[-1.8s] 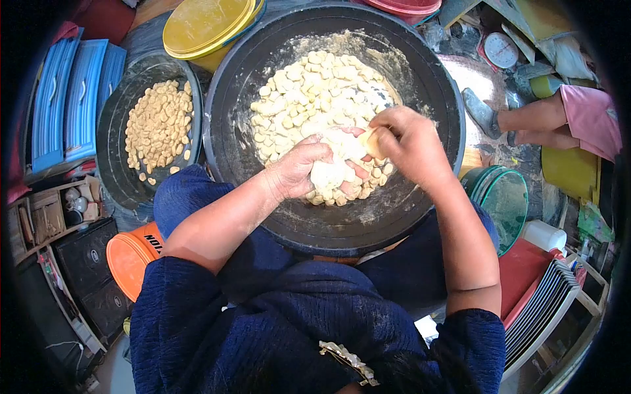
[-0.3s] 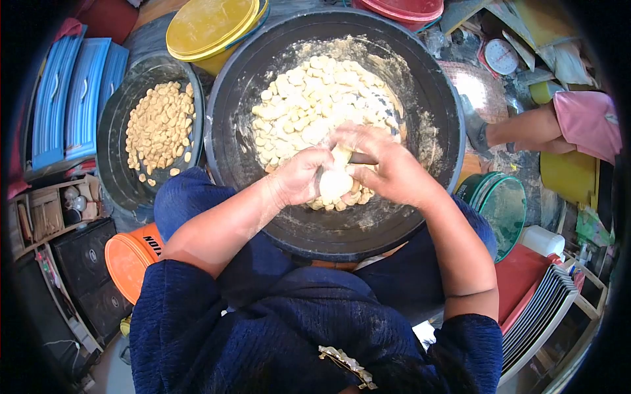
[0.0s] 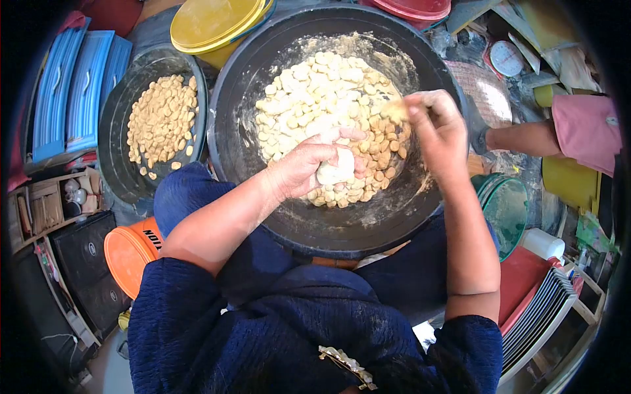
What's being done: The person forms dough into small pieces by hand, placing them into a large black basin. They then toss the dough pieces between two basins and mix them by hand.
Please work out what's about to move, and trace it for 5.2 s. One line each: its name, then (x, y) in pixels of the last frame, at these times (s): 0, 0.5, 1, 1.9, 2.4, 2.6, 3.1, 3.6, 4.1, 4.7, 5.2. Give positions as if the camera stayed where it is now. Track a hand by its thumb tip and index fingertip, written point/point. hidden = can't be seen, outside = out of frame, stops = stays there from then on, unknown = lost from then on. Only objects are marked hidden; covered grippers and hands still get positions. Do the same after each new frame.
clump of pale dough: (335, 164) (350, 177) (344, 187) hidden hidden hidden hidden hidden hidden hidden hidden
left hand: (337, 160)/(356, 129) (346, 174)/(365, 146) (325, 124)/(363, 144) (285, 171)/(283, 149) (274, 169)/(273, 149) (274, 169)/(274, 150) (332, 196)/(311, 172) (302, 168)/(302, 172) (296, 147)/(312, 155) (302, 148)/(311, 145) (293, 156)/(290, 161)
right hand: (408, 109)/(408, 103) (371, 158)/(375, 151) (361, 150)/(361, 141) (300, 190)/(299, 164) (347, 110)/(359, 107) (298, 195)/(300, 174) (336, 191)/(343, 174) (376, 131)/(387, 121) (314, 157)/(313, 151) (332, 137)/(328, 132) (307, 196)/(324, 176)

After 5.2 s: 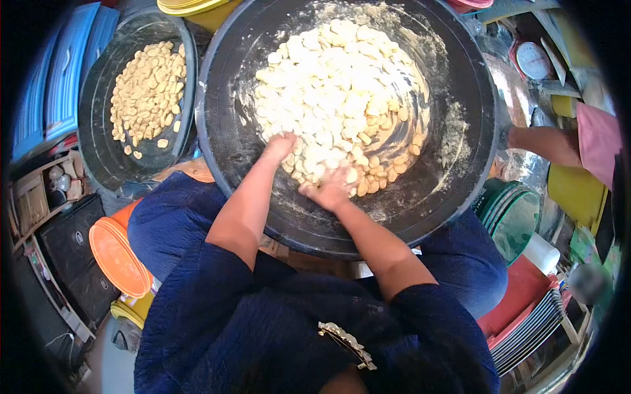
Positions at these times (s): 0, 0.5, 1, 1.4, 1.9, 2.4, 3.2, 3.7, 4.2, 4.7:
large pile of dough pieces: (337, 103) (339, 102) (338, 105) (339, 107) (336, 100) (338, 92) (332, 90) stops
handful of dough pieces: hidden hidden hidden hidden hidden (332, 188) (325, 190) (317, 189) (332, 192) (309, 168)
left hand: (297, 136)/(293, 141) (314, 145)/(315, 134) (300, 135)/(298, 127) (295, 139)/(285, 140) (327, 185)/(321, 166) (330, 169)/(324, 165) (328, 159)/(323, 161) (307, 153)/(303, 158) (317, 206)/(313, 162) (291, 163)/(293, 124)
right hand: (311, 184)/(330, 161) (333, 142)/(331, 130) (371, 132)/(378, 124) (398, 138)/(417, 128) (374, 145)/(375, 155) (367, 145)/(352, 159) (362, 155)/(361, 165) (328, 167)/(328, 164) (325, 178)/(330, 169) (316, 140)/(297, 142)

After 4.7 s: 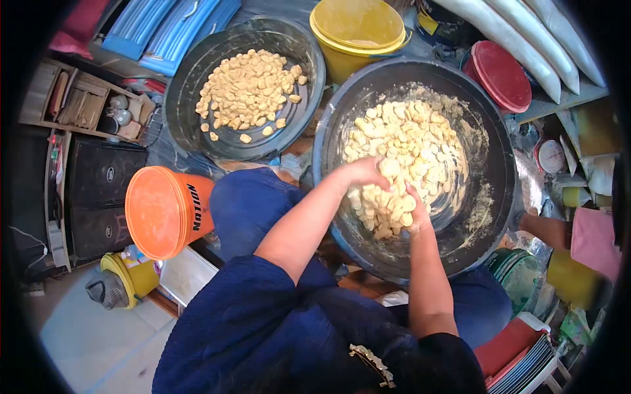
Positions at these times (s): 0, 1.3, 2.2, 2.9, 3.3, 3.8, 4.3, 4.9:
left hand: (387, 187)/(389, 164) (372, 226)/(367, 219) (374, 206)/(371, 202) (386, 216)/(380, 209) (388, 200)/(383, 200) (388, 200)/(377, 212) (384, 205)/(387, 196) (387, 185)/(388, 184)
right hand: (405, 178)/(386, 178) (401, 234)/(394, 222) (400, 211)/(395, 223) (397, 212)/(391, 216) (388, 217)/(385, 218) (387, 214)/(384, 215) (381, 212)/(383, 196) (404, 192)/(405, 187)

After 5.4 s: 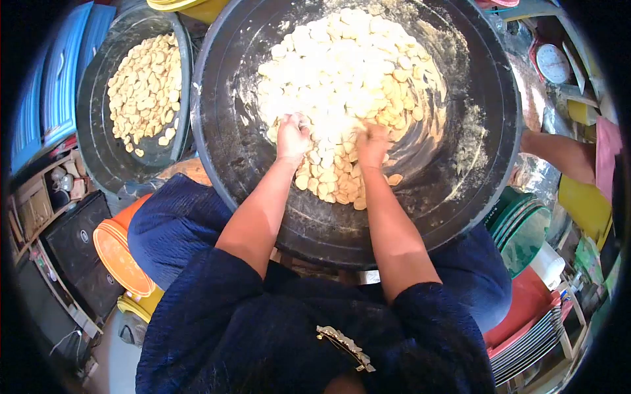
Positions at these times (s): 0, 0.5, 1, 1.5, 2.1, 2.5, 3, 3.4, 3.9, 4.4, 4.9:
handful of dough pieces: hidden hidden (331, 195) (333, 191) (68, 124) hidden hidden hidden hidden hidden hidden
left hand: (306, 126)/(306, 120) (313, 151)/(306, 151) (333, 194)/(330, 174) (328, 203)/(335, 186) (71, 131)/(68, 127) (282, 140)/(284, 125) (326, 195)/(322, 191) (230, 76)/(213, 44) (222, 75)/(220, 44) stops
right hand: (363, 130)/(364, 124) (386, 161)/(398, 161) (349, 171)/(350, 171) (336, 195)/(336, 170) (78, 111)/(111, 50) (378, 149)/(393, 141) (367, 111)/(375, 104) (324, 130)/(328, 103) (303, 86)/(318, 70) (384, 94)/(396, 89) (407, 90)/(432, 86)

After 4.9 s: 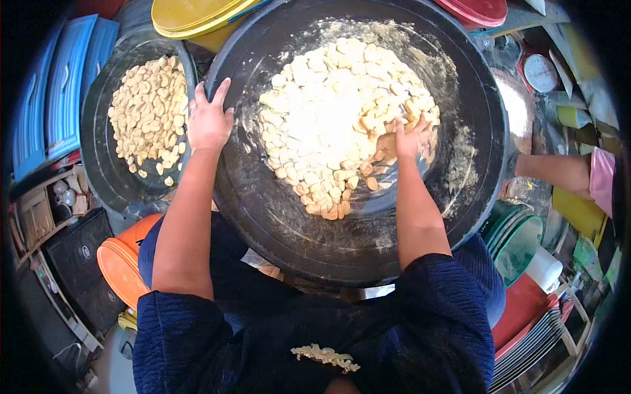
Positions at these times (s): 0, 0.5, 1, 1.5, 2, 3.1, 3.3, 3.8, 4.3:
clump of pale dough: hidden hidden (356, 295) (382, 290) (380, 232) (382, 241) (382, 239) (374, 274) (371, 258)
left hand: (229, 108)/(227, 75) (233, 110)/(226, 79) (358, 295)/(387, 251) (391, 297)/(413, 248) (402, 228)/(410, 192) (399, 231)/(405, 198) (405, 245)/(408, 211) (396, 260)/(424, 236) (389, 235)/(411, 234)
right hand: (399, 116)/(423, 111) (376, 158)/(388, 146) (376, 306)/(379, 259) (403, 299)/(412, 272) (502, 212)/(512, 169) (448, 231)/(451, 217) (452, 223)/(448, 207) (422, 242)/(426, 215) (439, 228)/(450, 197)

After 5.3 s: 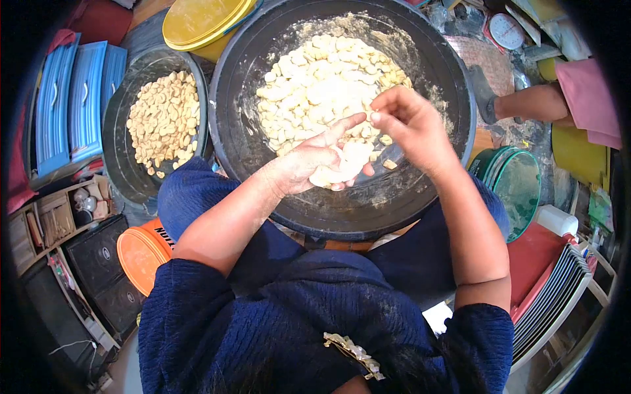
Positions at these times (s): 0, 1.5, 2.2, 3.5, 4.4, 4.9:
clump of pale dough: (341, 164) (347, 150) hidden hidden hidden hidden
clump of pale dough: hidden hidden hidden (327, 149) (318, 134) (325, 113)
left hand: (338, 162)/(358, 113) (354, 137)/(360, 141) (308, 163)/(322, 152) (310, 126)/(352, 110) (297, 124)/(325, 100) (339, 136)/(334, 102)
right hand: (376, 119)/(370, 103) (366, 126)/(364, 110) (376, 121)/(380, 109) (370, 146)/(367, 86) (342, 156)/(334, 130) (342, 138)/(347, 116)

